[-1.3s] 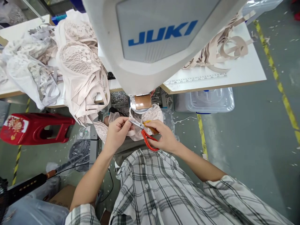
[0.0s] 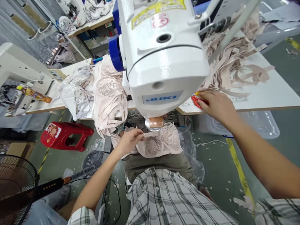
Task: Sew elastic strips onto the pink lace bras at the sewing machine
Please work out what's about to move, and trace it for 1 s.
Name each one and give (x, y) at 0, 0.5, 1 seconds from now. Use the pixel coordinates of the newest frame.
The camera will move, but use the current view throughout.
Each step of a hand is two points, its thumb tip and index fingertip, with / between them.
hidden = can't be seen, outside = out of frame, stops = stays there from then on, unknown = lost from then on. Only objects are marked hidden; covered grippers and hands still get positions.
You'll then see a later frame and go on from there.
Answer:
red and yellow handled scissors: (196, 101) (205, 97) (205, 97)
pink lace bra: (151, 143) (166, 138) (164, 130)
left hand: (142, 135)/(144, 135) (169, 137)/(164, 145) (156, 129)/(158, 123)
right hand: (198, 99)/(199, 95) (175, 134)/(164, 135) (164, 110)/(166, 109)

